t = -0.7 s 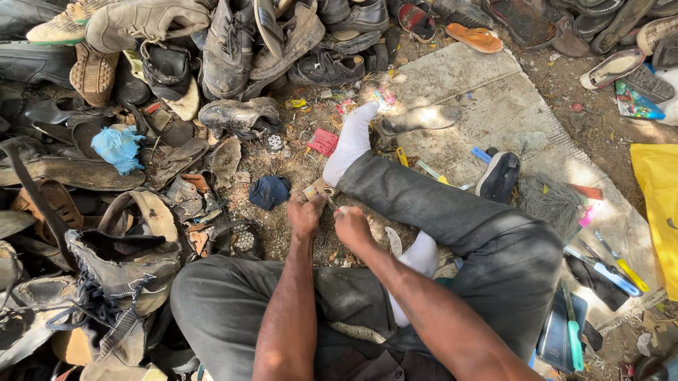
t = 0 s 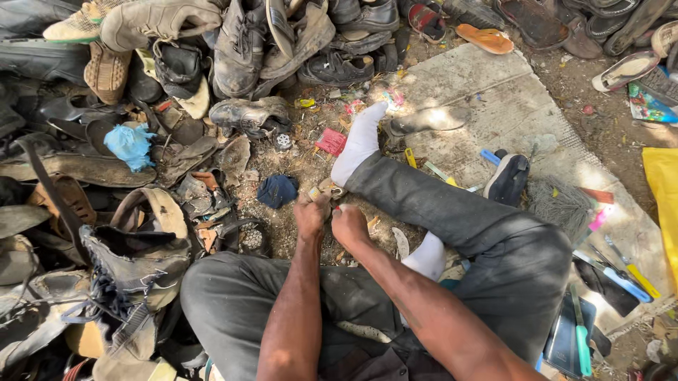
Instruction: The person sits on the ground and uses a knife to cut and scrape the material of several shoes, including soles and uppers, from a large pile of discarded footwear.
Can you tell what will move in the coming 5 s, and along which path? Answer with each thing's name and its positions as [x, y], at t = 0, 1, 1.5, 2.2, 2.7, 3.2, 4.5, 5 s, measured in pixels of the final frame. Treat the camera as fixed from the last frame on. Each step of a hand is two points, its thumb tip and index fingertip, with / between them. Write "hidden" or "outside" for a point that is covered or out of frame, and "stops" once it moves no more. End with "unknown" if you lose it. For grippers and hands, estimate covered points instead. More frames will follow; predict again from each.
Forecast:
tan shoe piece: [322, 192] [331, 195] [327, 198] [328, 199] [331, 204] [332, 206] [333, 206] [339, 201]
red-handled knife: [335, 210] [344, 232] [355, 227] [351, 220] [350, 226] [356, 224] [344, 240] [354, 244]
left hand: [327, 192]/[327, 185] [333, 216]/[327, 211] [346, 216]/[344, 211] [337, 211]/[332, 215] [338, 208]/[336, 213] [338, 208]/[341, 211] [323, 197]/[330, 193] [336, 216]/[337, 213]
right hand: [336, 212]/[338, 217] [348, 239]/[349, 241] [360, 235]/[362, 235] [352, 223]/[356, 224] [356, 238]/[357, 233] [360, 232]/[362, 233] [348, 254]/[348, 250] [356, 253]/[353, 255]

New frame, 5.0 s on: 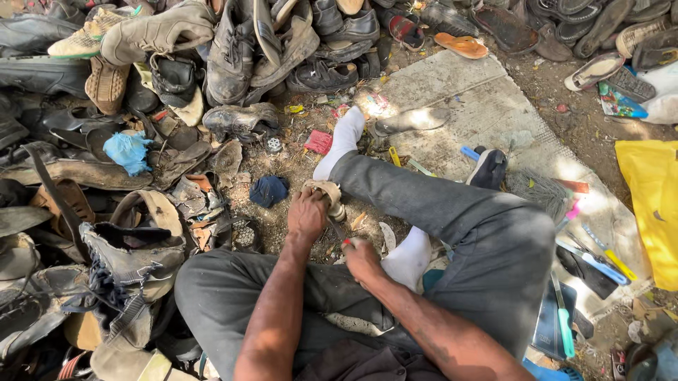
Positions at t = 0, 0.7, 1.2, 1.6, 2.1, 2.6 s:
tan shoe piece: [326, 196] [324, 194] [314, 194] [312, 198] [314, 196] [320, 187]
red-handled knife: [342, 236] [352, 219] [329, 196] [333, 216] [382, 194] [357, 217]
left hand: [324, 209]/[325, 207] [328, 195]/[324, 200] [325, 196]/[325, 197] [316, 190]/[319, 193] [319, 193]/[321, 194] [330, 201]/[329, 200]
right hand: [344, 244]/[342, 247] [355, 226]/[357, 229] [332, 207]/[335, 211] [335, 229]/[337, 230] [376, 211]/[374, 213] [363, 228]/[365, 228]

